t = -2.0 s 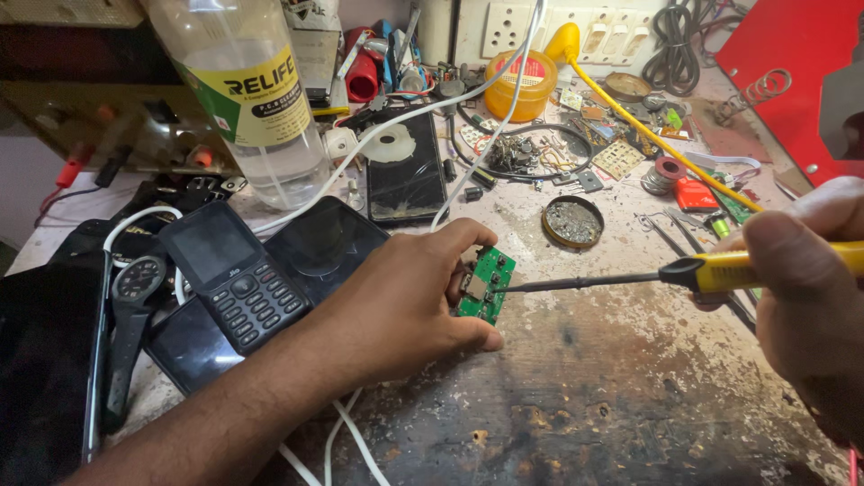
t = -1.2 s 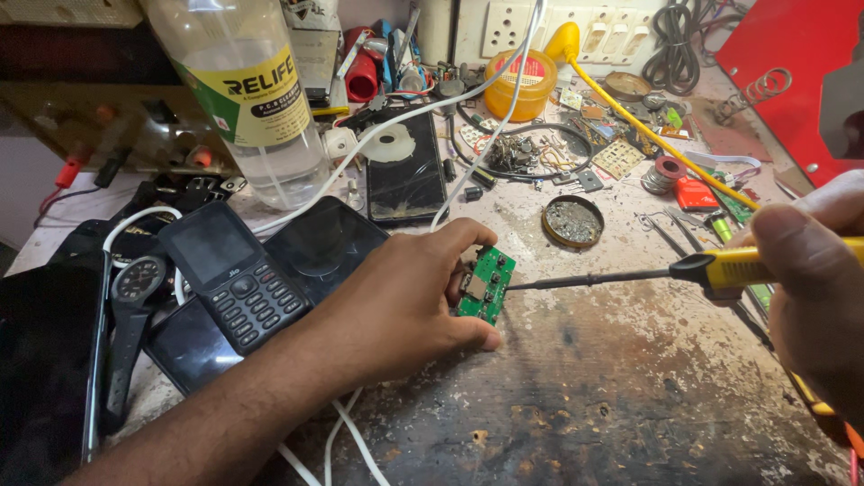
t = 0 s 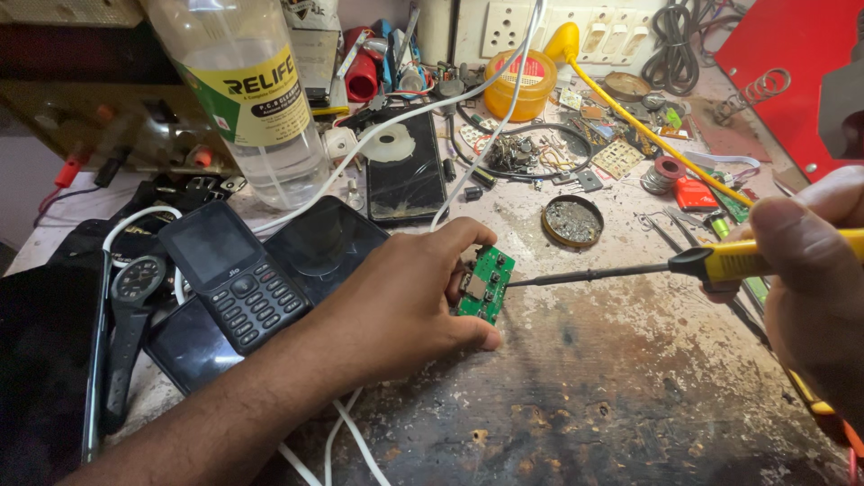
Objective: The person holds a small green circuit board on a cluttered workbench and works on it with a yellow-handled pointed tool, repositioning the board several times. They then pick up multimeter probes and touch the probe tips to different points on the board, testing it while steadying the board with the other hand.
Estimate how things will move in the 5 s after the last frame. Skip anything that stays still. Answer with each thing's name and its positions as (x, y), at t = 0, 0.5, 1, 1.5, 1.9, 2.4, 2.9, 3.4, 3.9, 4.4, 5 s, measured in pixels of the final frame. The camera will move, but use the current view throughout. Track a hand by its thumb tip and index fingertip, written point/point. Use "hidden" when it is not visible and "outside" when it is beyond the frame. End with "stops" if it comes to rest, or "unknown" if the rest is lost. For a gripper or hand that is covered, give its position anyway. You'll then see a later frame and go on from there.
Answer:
right hand: (769, 210)/(764, 240) (769, 208)/(765, 230) (770, 208)/(764, 238) (770, 219)/(775, 252) (772, 213)/(765, 245) (772, 214)/(766, 245) (769, 220)/(770, 253) (772, 226)/(761, 253) (770, 216)/(769, 251) (789, 208)/(773, 244) (780, 208)/(768, 238)

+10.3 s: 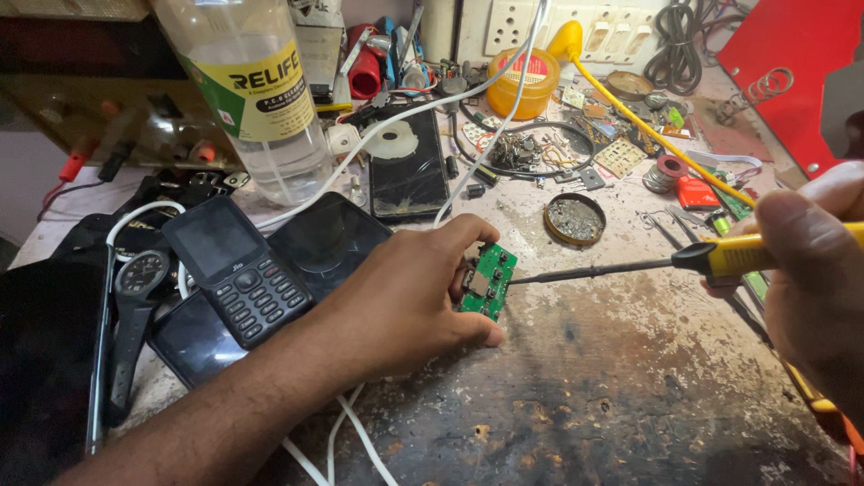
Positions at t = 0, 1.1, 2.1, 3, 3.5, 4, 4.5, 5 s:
yellow-handled soldering iron: (728, 255) (727, 254) (724, 248) (740, 249) (760, 246) (793, 241) (800, 243) (826, 180)
left hand: (501, 342)/(492, 238) (503, 342)/(490, 243) (501, 343)/(492, 239) (487, 352)/(495, 236) (486, 347)/(506, 242) (490, 329)/(500, 239) (503, 349)/(506, 245) (480, 300)/(494, 259)
right hand: (778, 205)/(765, 233) (777, 205)/(764, 233) (770, 191)/(751, 236) (806, 197)/(785, 232) (824, 195)/(792, 253) outside/(832, 255) outside/(828, 251) outside/(821, 206)

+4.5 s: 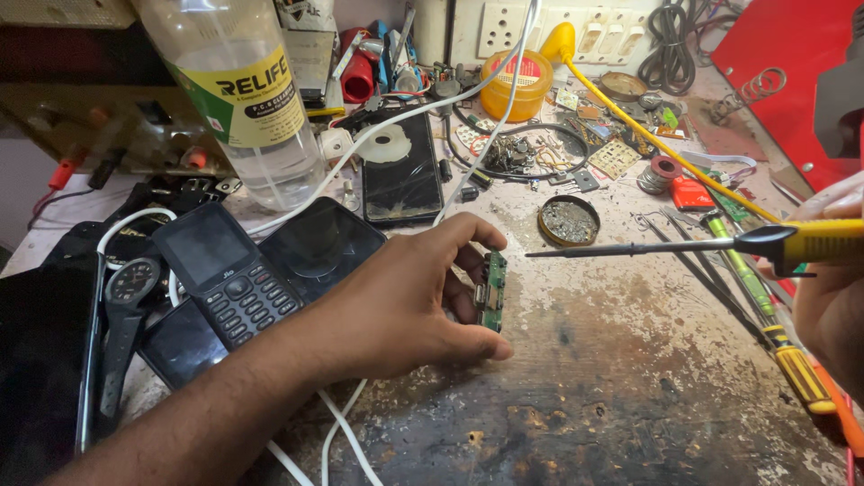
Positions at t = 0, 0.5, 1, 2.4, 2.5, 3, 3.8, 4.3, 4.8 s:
yellow-handled soldering iron: (797, 242) (821, 178) (744, 206) (768, 197) (775, 195) (796, 179) (844, 121) (769, 174) (750, 188)
left hand: (499, 353)/(501, 248) (475, 303)/(489, 262) (511, 286)/(480, 239) (500, 373)/(494, 257) (497, 374)/(489, 267) (518, 359)/(480, 260) (498, 342)/(488, 236) (492, 339)/(499, 233) (495, 340)/(499, 239)
right hand: outside/(824, 250) (863, 171)/(817, 205) (789, 174)/(775, 205) (814, 152)/(799, 178) (828, 154)/(801, 178) outside/(824, 176) outside/(853, 157) (802, 151)/(794, 187) (784, 151)/(779, 192)

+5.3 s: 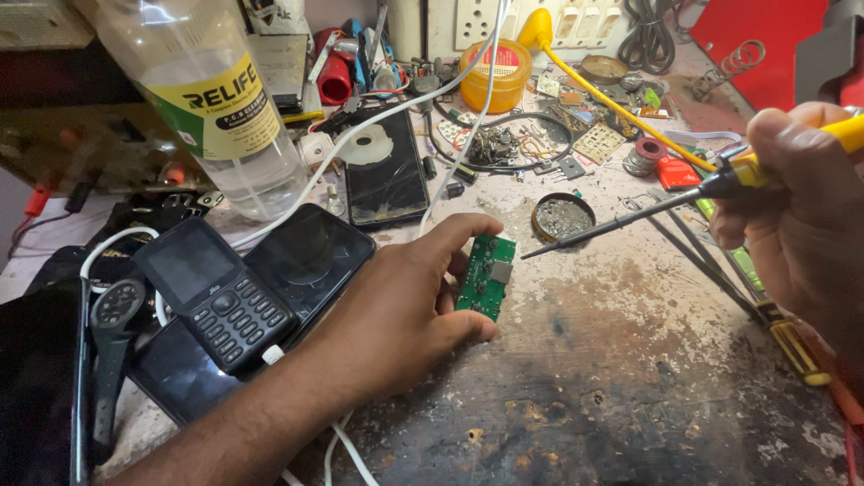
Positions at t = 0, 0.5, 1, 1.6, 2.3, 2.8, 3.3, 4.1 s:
small green circuit board: (486, 277) (488, 284) (487, 272) (514, 282) (522, 301) (521, 304) (506, 305) (511, 313)
yellow-handled soldering iron: (745, 173) (738, 181) (766, 169) (781, 159) (778, 171) (795, 161) (791, 183) (794, 237)
left hand: (489, 337)/(494, 227) (483, 343)/(488, 231) (470, 320)/(478, 233) (475, 285)/(476, 259) (533, 363)/(488, 259) (502, 275)/(500, 271) (481, 270)/(475, 274) (503, 371)/(507, 279)
right hand: (776, 124)/(768, 167) (772, 131)/(757, 182) (812, 134)/(770, 207) (826, 120)/(787, 187) (813, 129)/(790, 189) (837, 128)/(805, 185) (822, 155)/(797, 191) (795, 204)/(776, 219)

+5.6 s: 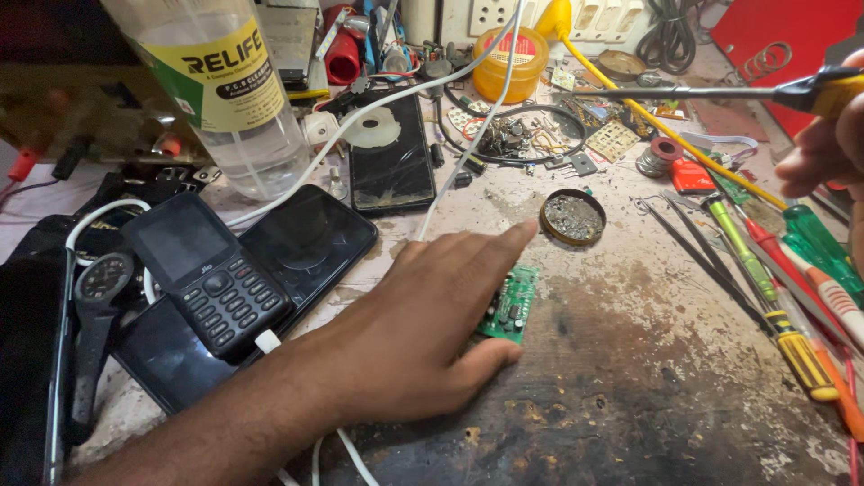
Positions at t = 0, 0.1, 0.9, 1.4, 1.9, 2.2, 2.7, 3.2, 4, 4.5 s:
small green circuit board: (508, 302) (506, 301) (504, 291) (508, 287) (511, 284) stops
yellow-handled soldering iron: (823, 92) (847, 76) (762, 182) (744, 192) (814, 158) (765, 176) (761, 181) (745, 190) stops
left hand: (512, 354)/(526, 215) (513, 362)/(520, 217) (506, 339)/(508, 208) (509, 340)/(510, 196) (515, 340)/(519, 183) (509, 333)/(514, 194) (511, 329)/(509, 217) (510, 327)/(504, 221) stops
right hand: (730, 148)/(718, 167) (746, 148)/(736, 171) (782, 168)/(778, 159) (757, 186)/(764, 161) (801, 166)/(796, 186) (805, 148)/(789, 184) (792, 147)/(790, 179) (782, 156)/(779, 194) (778, 157)/(778, 192) (782, 155)/(776, 178)

